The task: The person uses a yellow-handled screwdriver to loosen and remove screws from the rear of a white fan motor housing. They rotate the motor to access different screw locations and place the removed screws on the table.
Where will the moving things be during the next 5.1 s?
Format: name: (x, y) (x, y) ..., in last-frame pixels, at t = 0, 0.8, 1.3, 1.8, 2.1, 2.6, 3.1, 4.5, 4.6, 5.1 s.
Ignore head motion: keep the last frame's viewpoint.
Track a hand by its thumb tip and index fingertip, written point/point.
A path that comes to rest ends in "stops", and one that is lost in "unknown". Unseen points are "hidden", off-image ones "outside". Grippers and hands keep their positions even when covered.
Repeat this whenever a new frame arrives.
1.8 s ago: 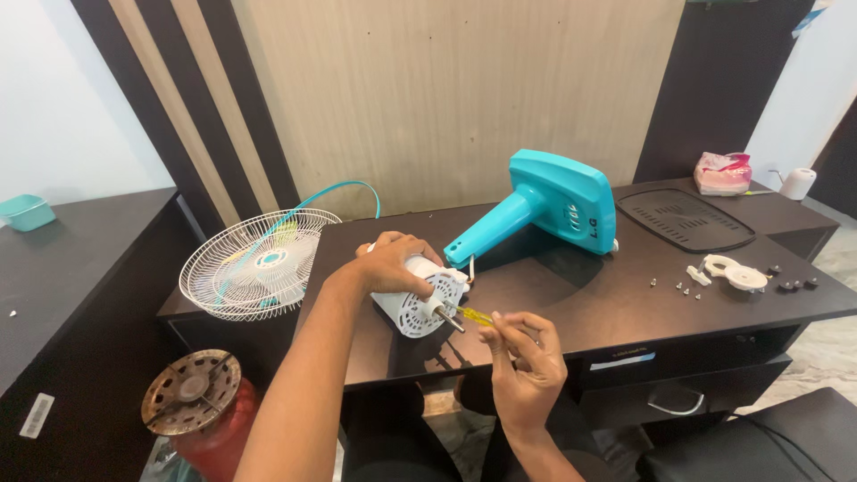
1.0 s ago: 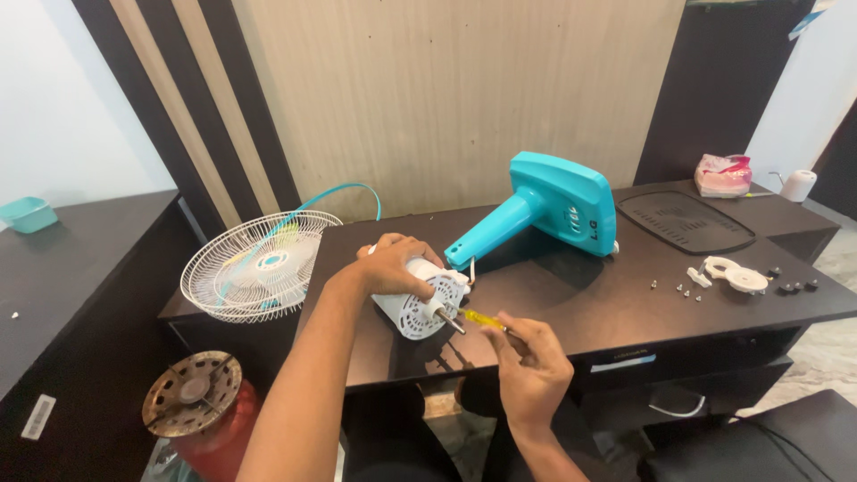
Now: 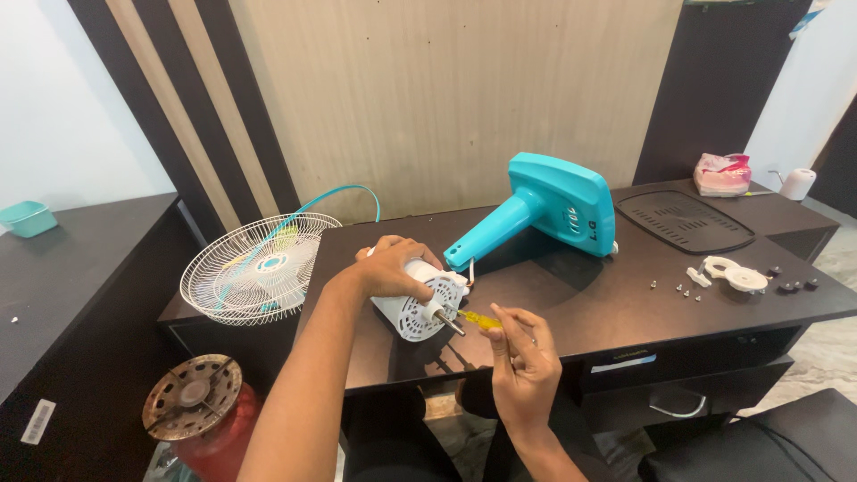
right hand: (490, 330)/(492, 307) (499, 326)/(509, 307) (486, 332)/(503, 310) (490, 331)/(495, 312) (485, 329)/(491, 316) (486, 335)/(486, 321) (497, 322)/(497, 313) stops

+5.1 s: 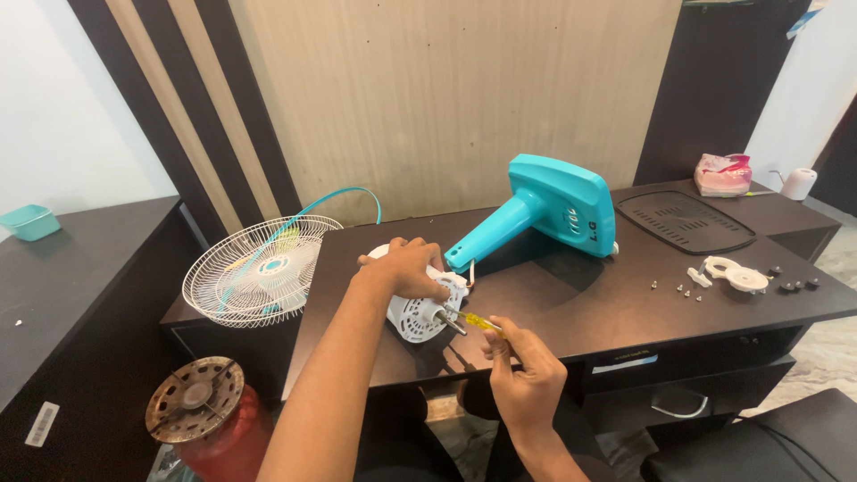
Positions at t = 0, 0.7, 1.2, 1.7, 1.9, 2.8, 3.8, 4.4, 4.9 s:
right hand: (486, 330)/(493, 316) (490, 330)/(497, 313) (500, 325)/(507, 312) (501, 326)/(508, 312) (501, 327)/(508, 313) (485, 335)/(496, 318) (494, 330)/(512, 306) (491, 332)/(508, 309) (492, 329)/(499, 314)

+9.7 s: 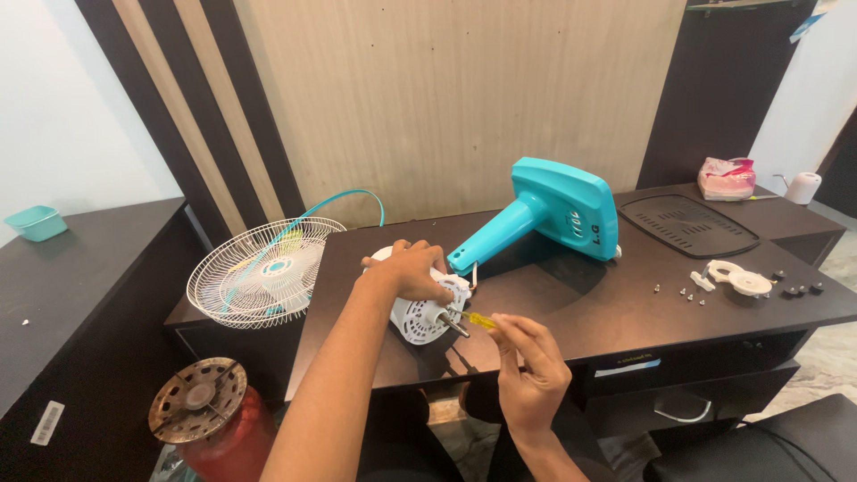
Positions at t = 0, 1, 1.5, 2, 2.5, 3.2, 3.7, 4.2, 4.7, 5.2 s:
yellow-handled screwdriver: (483, 321) (522, 332) (470, 315) (460, 319) stops
right hand: (493, 331)/(498, 313) (536, 305)/(532, 287) (451, 312)/(455, 306) (444, 324)/(453, 309) (447, 320)/(458, 311) (448, 326)/(455, 311) (447, 323)/(455, 309) (449, 315)/(454, 309) (448, 323)/(454, 307) (447, 328)/(457, 308)

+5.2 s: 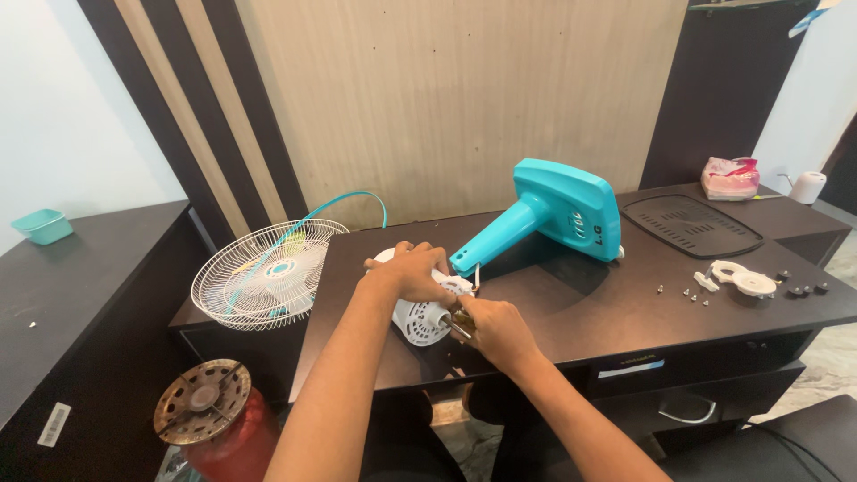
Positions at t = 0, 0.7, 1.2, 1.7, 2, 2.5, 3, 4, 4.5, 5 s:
yellow-handled screwdriver: (463, 320) (497, 307) (637, 285) (683, 277) (681, 277) (729, 243) (560, 296) (519, 321) (489, 354) (476, 351)
left hand: (447, 309)/(441, 280) (447, 308)/(441, 278) (445, 310)/(442, 280) (446, 309)/(442, 280) (445, 309)/(443, 280) (445, 309)/(442, 279) (445, 308)/(440, 278) (435, 327)/(406, 264) (424, 337)/(406, 266) (424, 337)/(403, 264)
right hand: (449, 330)/(458, 309) (477, 306)/(471, 280) (618, 283)/(610, 270) (669, 287)/(676, 263) (667, 293)/(675, 266) (681, 242)/(713, 230) (579, 273)/(567, 285) (536, 313)/(528, 316) (489, 354)/(503, 348) (468, 354)/(478, 346)

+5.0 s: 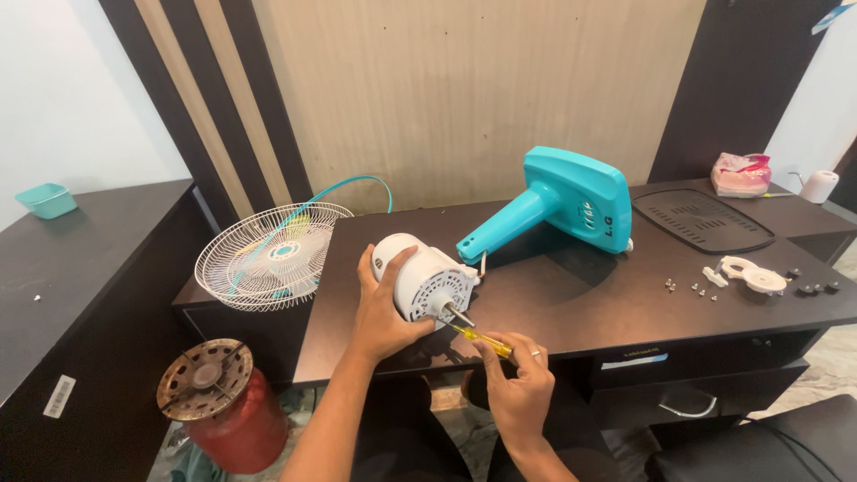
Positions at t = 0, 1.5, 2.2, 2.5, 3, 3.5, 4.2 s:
yellow-handled screwdriver: (483, 340) (474, 344) (462, 341) (472, 341) stops
right hand: (475, 343)/(486, 335) (465, 349)/(479, 336) (480, 353)/(469, 343) (480, 348)/(473, 336) (473, 354)/(483, 331) (486, 348)/(489, 323) (490, 350)/(497, 332)

